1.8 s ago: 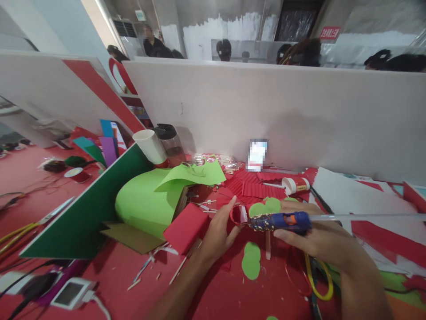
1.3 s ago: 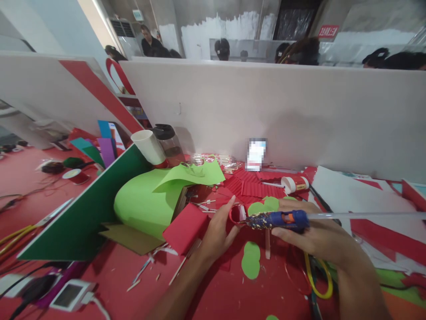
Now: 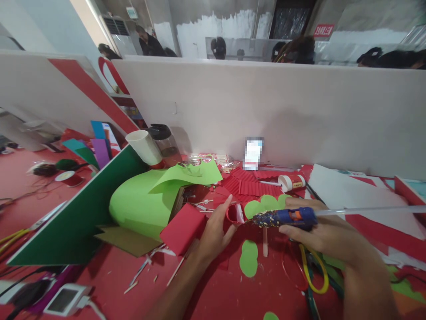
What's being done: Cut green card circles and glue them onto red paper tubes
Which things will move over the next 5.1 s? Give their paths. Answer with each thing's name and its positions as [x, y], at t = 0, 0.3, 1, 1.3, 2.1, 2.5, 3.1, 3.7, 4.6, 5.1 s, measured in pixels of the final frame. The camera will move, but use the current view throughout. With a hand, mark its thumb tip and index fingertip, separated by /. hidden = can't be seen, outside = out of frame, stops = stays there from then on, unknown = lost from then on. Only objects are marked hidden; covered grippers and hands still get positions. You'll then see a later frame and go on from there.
blue hot glue gun: [290, 218] [287, 220] [291, 216] [288, 211] [286, 208] [282, 207] [276, 208] [269, 211] [286, 208] [281, 210]
right hand: [279, 226]/[284, 219] [278, 227]/[283, 221] [280, 224]/[283, 212] [278, 217]/[279, 214] [275, 216]/[277, 204] [272, 212]/[277, 211] [265, 214]/[274, 218] [257, 216]/[266, 222] [276, 215]/[277, 209] [272, 217]/[277, 219]

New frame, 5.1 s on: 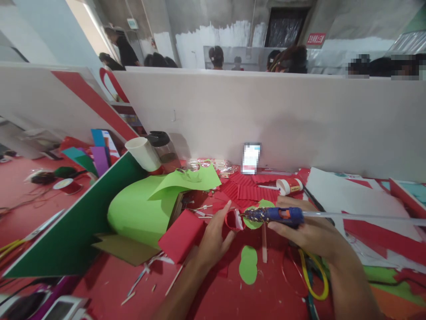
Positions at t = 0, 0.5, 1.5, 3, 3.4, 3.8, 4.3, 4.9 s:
blue hot glue gun: [279, 215] [278, 213] [302, 216] [304, 244] stops
green card circle: [248, 271] [248, 271] [248, 271] [248, 271] [248, 271] [248, 271] [247, 271] [256, 281]
right hand: [269, 222]/[274, 224] [269, 220]/[277, 225] [288, 231]/[286, 225] [263, 180]/[255, 162] [269, 173]/[259, 159] [291, 222]/[291, 226] [247, 278]/[247, 257] [265, 277]/[254, 288]

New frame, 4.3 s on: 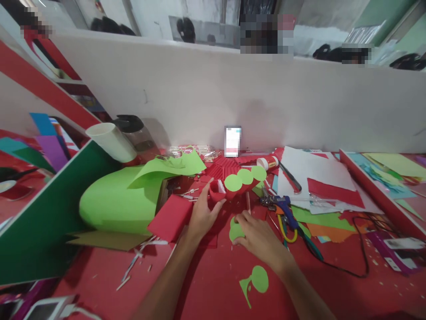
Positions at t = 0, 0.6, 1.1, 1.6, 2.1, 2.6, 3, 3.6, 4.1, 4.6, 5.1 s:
green card circle: [235, 236] [242, 238] [241, 217] [238, 214] [222, 189] stops
right hand: [235, 241]/[234, 225] [250, 234]/[241, 242] [248, 222]/[242, 219] [240, 207]/[238, 209] [219, 182]/[222, 183] [218, 182]/[219, 184] [217, 180]/[219, 180] [218, 187]/[216, 179] [216, 186]/[215, 176] [219, 186]/[216, 174] [218, 189]/[214, 178]

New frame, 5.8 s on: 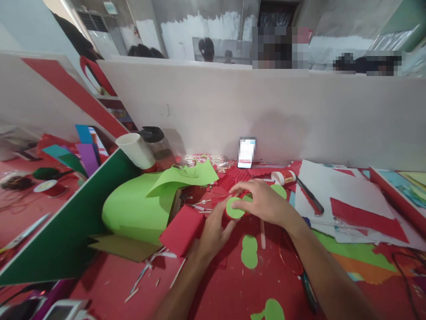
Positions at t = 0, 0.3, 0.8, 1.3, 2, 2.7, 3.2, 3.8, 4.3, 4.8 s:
left hand: [235, 218]/[234, 201] [235, 219]/[233, 200] [235, 218]/[233, 200] [236, 218]/[233, 199] [236, 217]/[233, 200] [234, 219]/[227, 194] stops
right hand: [232, 202]/[229, 195] [229, 197]/[228, 193] [236, 190]/[230, 190] [233, 195]/[230, 191] [232, 199]/[228, 191] [236, 226]/[226, 209] [233, 227]/[224, 207] [253, 233]/[243, 220] [259, 221]/[242, 213] [256, 224]/[242, 217]

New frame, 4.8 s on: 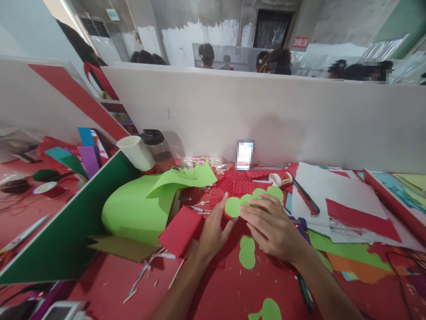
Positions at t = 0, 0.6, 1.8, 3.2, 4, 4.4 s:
green card circle: [233, 207] [231, 206] [232, 205] [232, 203] [230, 204] [225, 199]
left hand: [233, 219]/[227, 195] [229, 219]/[218, 193] [228, 217]/[230, 195] [227, 215]/[223, 189] [234, 215]/[224, 190] [233, 212]/[225, 193]
right hand: [253, 224]/[239, 217] [249, 219]/[236, 217] [246, 213]/[237, 211] [263, 187]/[254, 189] [294, 194]/[288, 185] [263, 205]/[258, 188]

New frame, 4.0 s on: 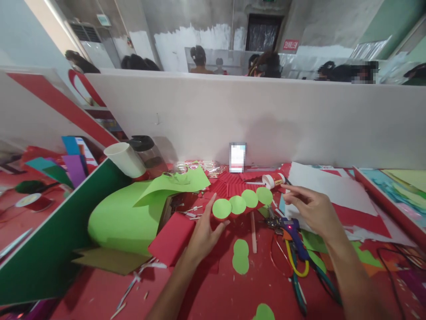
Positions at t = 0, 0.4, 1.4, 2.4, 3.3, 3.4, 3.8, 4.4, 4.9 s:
row of red paper tubes: [244, 209] [238, 206] [231, 203] [227, 207] [233, 205] [233, 205] [233, 203] [227, 209] [227, 209]
left hand: [226, 220]/[215, 195] [225, 216]/[216, 197] [211, 221]/[214, 200] [215, 215]/[212, 199] [236, 215]/[243, 193] [236, 215]/[242, 194] [246, 207]/[250, 194] [226, 267]/[234, 259] [239, 260]/[240, 255]
right hand: [285, 196]/[279, 187] [255, 208]/[250, 191] [253, 191]/[247, 189] [249, 215]/[245, 193] [265, 215]/[261, 194] [269, 214]/[266, 197] [246, 258]/[241, 243] [249, 260]/[239, 245] [242, 254]/[243, 246]

